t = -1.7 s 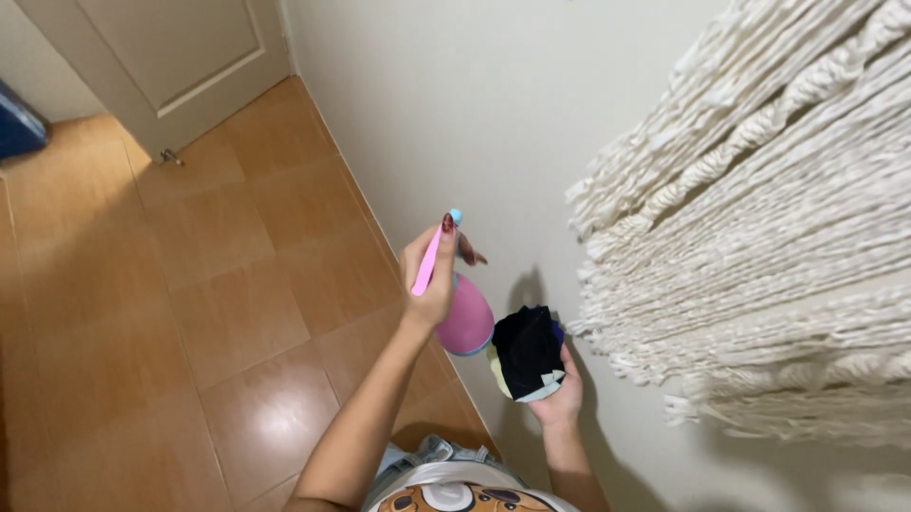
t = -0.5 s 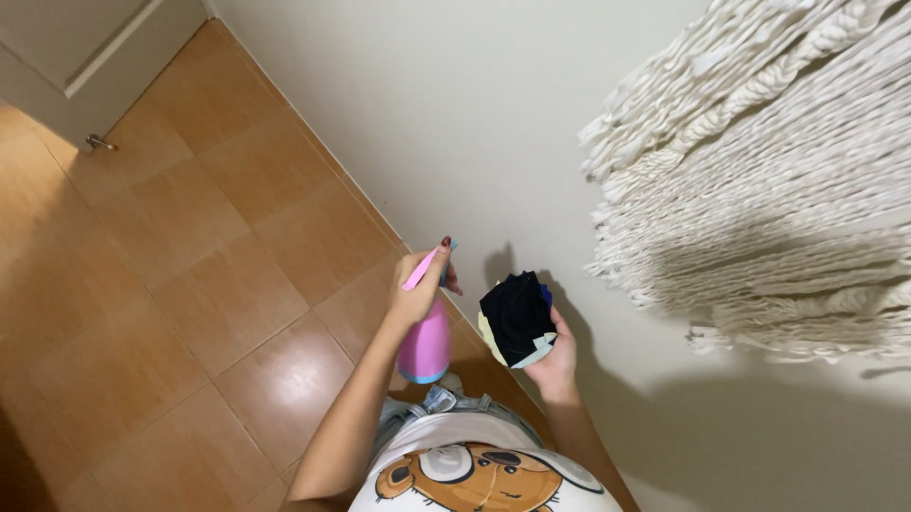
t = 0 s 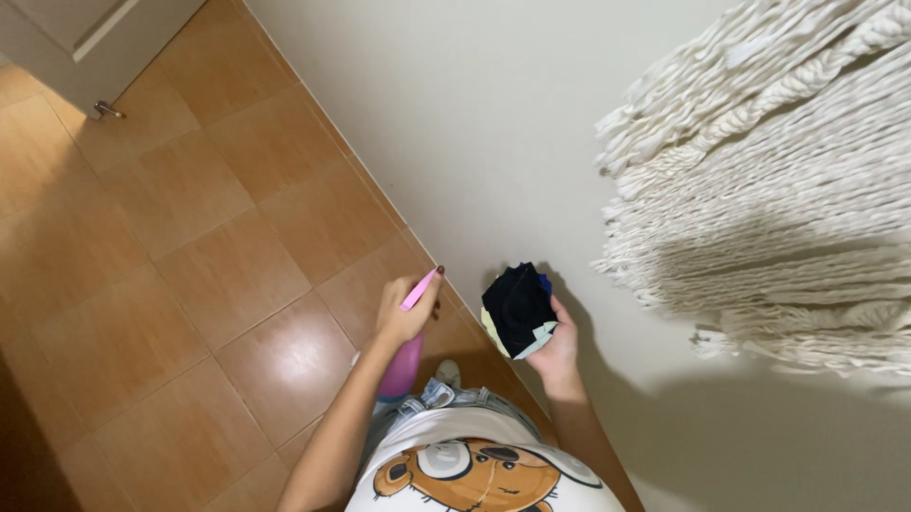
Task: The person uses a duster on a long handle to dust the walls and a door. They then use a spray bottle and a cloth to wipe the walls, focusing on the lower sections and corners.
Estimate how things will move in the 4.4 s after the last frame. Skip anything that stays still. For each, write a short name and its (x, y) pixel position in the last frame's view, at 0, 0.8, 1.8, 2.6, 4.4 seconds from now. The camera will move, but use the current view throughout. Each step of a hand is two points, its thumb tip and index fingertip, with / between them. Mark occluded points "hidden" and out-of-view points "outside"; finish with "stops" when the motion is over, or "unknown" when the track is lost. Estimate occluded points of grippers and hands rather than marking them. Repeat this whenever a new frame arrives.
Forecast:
pink spray bottle: (406, 346) (401, 303) (392, 233) (389, 250) (402, 297)
black multicolored cleaning cloth: (518, 310) outside outside outside hidden
left hand: (439, 276)/(436, 298) (437, 251)/(442, 272) (406, 187)/(418, 209) (398, 195)/(415, 214) (392, 250)/(409, 257)
right hand: (550, 297)/(529, 285) outside outside outside unknown

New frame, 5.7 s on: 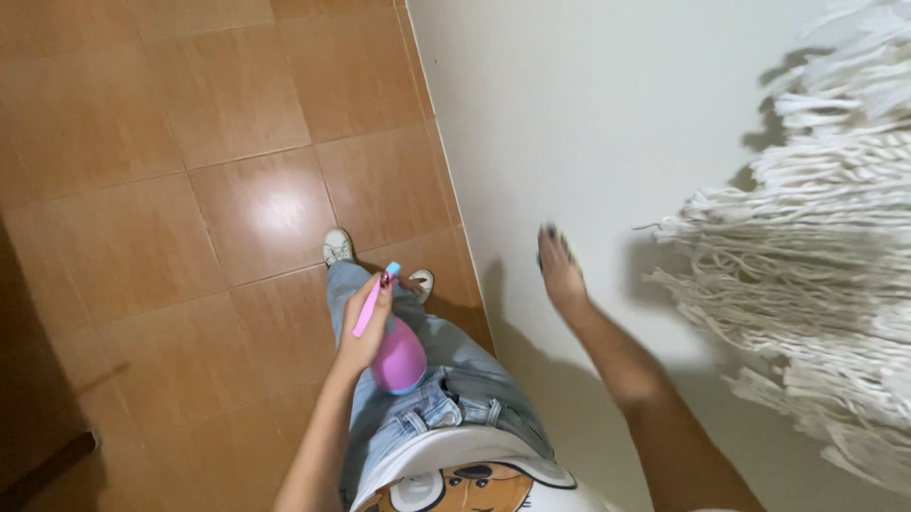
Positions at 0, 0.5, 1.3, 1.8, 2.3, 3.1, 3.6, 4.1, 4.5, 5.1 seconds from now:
pink spray bottle: (393, 338) (384, 324) (385, 344) (389, 357) (410, 361) (426, 380) (420, 355) (413, 324) (409, 333) (428, 324)
black multicolored cleaning cloth: (555, 249) (555, 200) (514, 299) (488, 43) (506, 253) (517, 272) (478, 21) (520, 276) (487, 53) (535, 306)
left hand: (389, 281)/(405, 285) (362, 268)/(384, 270) (372, 288)/(385, 291) (366, 301)/(385, 304) (376, 308)/(406, 313) (386, 334)/(402, 340) unknown
right hand: (554, 265)/(547, 236) (537, 209)/(541, 181) (507, 322)/(506, 300) (466, 70)/(467, 37) (513, 275)/(504, 257) (516, 293)/(511, 270) (468, 54)/(463, 15) (517, 296)/(511, 277) (487, 103)/(473, 59) (521, 327)/(522, 315)

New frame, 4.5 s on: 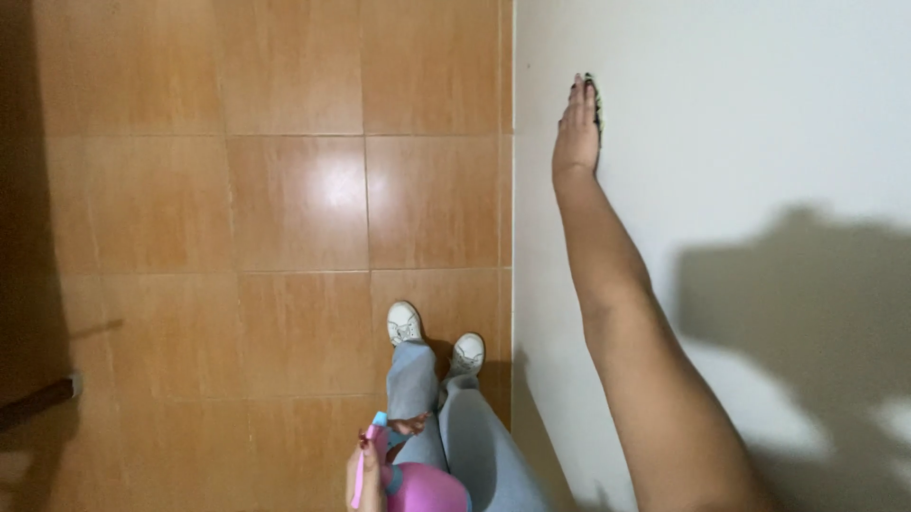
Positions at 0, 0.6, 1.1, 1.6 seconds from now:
pink spray bottle: (408, 479) (429, 507) (416, 471) hidden
black multicolored cleaning cloth: (587, 108) (579, 405) (507, 283) outside
left hand: (362, 437)/(406, 427) (381, 458)/(424, 438) (367, 445)/(415, 423) unknown
right hand: (572, 172)/(566, 112) (557, 429)/(560, 411) (520, 268)/(502, 260) outside

